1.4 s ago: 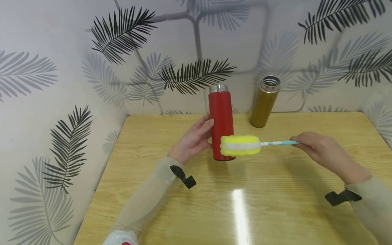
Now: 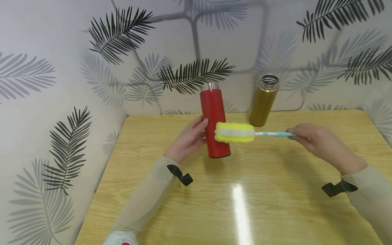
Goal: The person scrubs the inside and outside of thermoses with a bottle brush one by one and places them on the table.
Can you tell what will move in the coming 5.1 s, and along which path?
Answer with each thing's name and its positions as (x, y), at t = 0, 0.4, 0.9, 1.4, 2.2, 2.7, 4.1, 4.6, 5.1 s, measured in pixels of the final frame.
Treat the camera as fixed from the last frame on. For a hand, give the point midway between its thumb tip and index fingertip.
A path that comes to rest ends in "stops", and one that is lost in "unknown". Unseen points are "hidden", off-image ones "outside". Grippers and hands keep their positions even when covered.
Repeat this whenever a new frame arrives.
red thermos: (214, 120) (212, 116) (218, 121) (222, 130) (219, 129) (217, 118) (223, 130) (222, 125) (216, 118)
bottle brush with yellow sponge head and teal handle: (263, 133) (265, 145) (263, 129) (269, 115) (263, 127) (262, 143) (273, 114) (267, 129) (265, 146)
left hand: (210, 118) (208, 114) (211, 119) (217, 124) (215, 123) (212, 116) (221, 126) (218, 123) (210, 118)
right hand: (282, 135) (285, 142) (285, 133) (288, 123) (283, 132) (282, 140) (292, 120) (286, 132) (285, 142)

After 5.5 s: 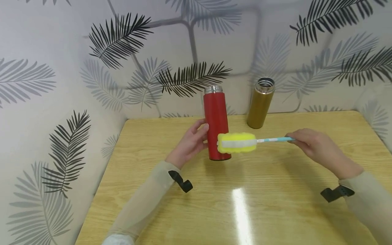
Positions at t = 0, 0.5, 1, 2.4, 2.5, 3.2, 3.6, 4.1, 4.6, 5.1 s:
red thermos: (217, 124) (224, 133) (224, 134) (221, 129) (221, 129) (221, 135) (220, 133) (217, 127) (218, 127) (219, 136)
bottle brush with yellow sponge head and teal handle: (264, 140) (265, 121) (264, 119) (266, 131) (266, 129) (265, 118) (263, 125) (263, 145) (263, 140) (264, 126)
left hand: (210, 123) (216, 129) (217, 128) (214, 124) (214, 124) (220, 130) (216, 129) (212, 122) (211, 122) (216, 129)
right hand: (283, 139) (285, 125) (282, 126) (284, 132) (285, 130) (284, 120) (282, 130) (278, 142) (282, 138) (283, 128)

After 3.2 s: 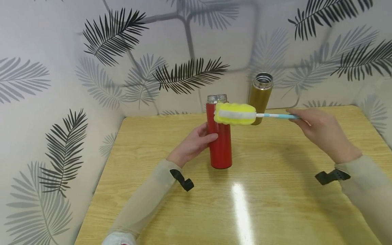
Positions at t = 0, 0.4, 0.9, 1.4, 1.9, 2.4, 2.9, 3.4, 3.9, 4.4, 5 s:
red thermos: (219, 133) (218, 130) (215, 124) (216, 124) (217, 133) (219, 133) (214, 123) (214, 123) (217, 131) (218, 132) (213, 125)
bottle brush with yellow sponge head and teal handle: (263, 115) (262, 122) (261, 141) (261, 137) (262, 122) (264, 118) (260, 141) (261, 141) (262, 126) (262, 119) (257, 135)
left hand: (218, 127) (214, 126) (210, 120) (209, 120) (214, 127) (214, 126) (208, 120) (207, 119) (214, 126) (212, 126) (209, 122)
right hand: (283, 117) (280, 126) (276, 138) (281, 135) (282, 125) (280, 122) (278, 138) (279, 138) (280, 126) (279, 125) (274, 136)

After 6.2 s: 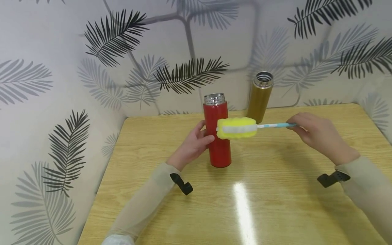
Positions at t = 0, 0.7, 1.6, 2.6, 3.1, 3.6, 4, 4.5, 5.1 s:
red thermos: (218, 131) (218, 132) (203, 119) (198, 119) (205, 118) (204, 120) (203, 115) (205, 118) (206, 119)
bottle brush with yellow sponge head and teal handle: (265, 126) (265, 119) (262, 147) (254, 140) (249, 136) (254, 135) (250, 140) (251, 137) (257, 137)
left hand: (215, 127) (212, 124) (198, 115) (197, 117) (204, 116) (203, 118) (201, 113) (203, 115) (204, 116)
right hand: (281, 126) (279, 125) (280, 143) (276, 138) (269, 134) (275, 133) (271, 137) (272, 134) (277, 135)

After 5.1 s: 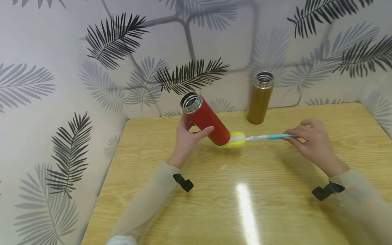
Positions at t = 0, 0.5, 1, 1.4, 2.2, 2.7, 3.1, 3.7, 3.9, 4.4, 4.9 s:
red thermos: (206, 120) (200, 119) (180, 121) (157, 119) (139, 116) stops
bottle brush with yellow sponge head and teal handle: (257, 137) (259, 145) (277, 146) (288, 145) (289, 146) (284, 144) (281, 142) (281, 143) (283, 140) (300, 138) (308, 132)
left hand: (205, 117) (199, 117) (181, 119) (162, 118) (146, 114) (145, 113) (139, 117) (169, 117) (186, 116) (214, 107) (240, 98)
right hand: (278, 136) (279, 142) (297, 147) (307, 146) (308, 146) (303, 146) (306, 145) (308, 139) (314, 136) (337, 117) (338, 112)

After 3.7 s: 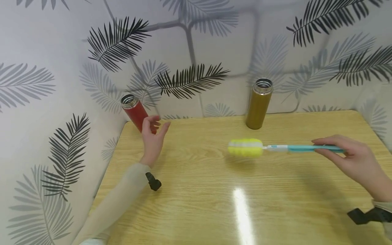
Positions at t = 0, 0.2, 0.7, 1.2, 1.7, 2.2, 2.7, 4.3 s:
bottle brush with yellow sponge head and teal handle: (279, 148) (281, 145) (299, 143) (306, 138) (310, 139) (312, 144) (311, 143) hidden
gold thermos: (259, 103) (259, 103) (259, 103) (259, 103) (259, 105) (258, 104) (252, 110) (231, 143)
left hand: (168, 120) (185, 119) (213, 111) (239, 103) (252, 103) (256, 103) (252, 106) (231, 137)
right hand: (306, 145) (312, 141) (335, 124) (336, 118) (339, 113) (335, 117) (334, 116) unknown

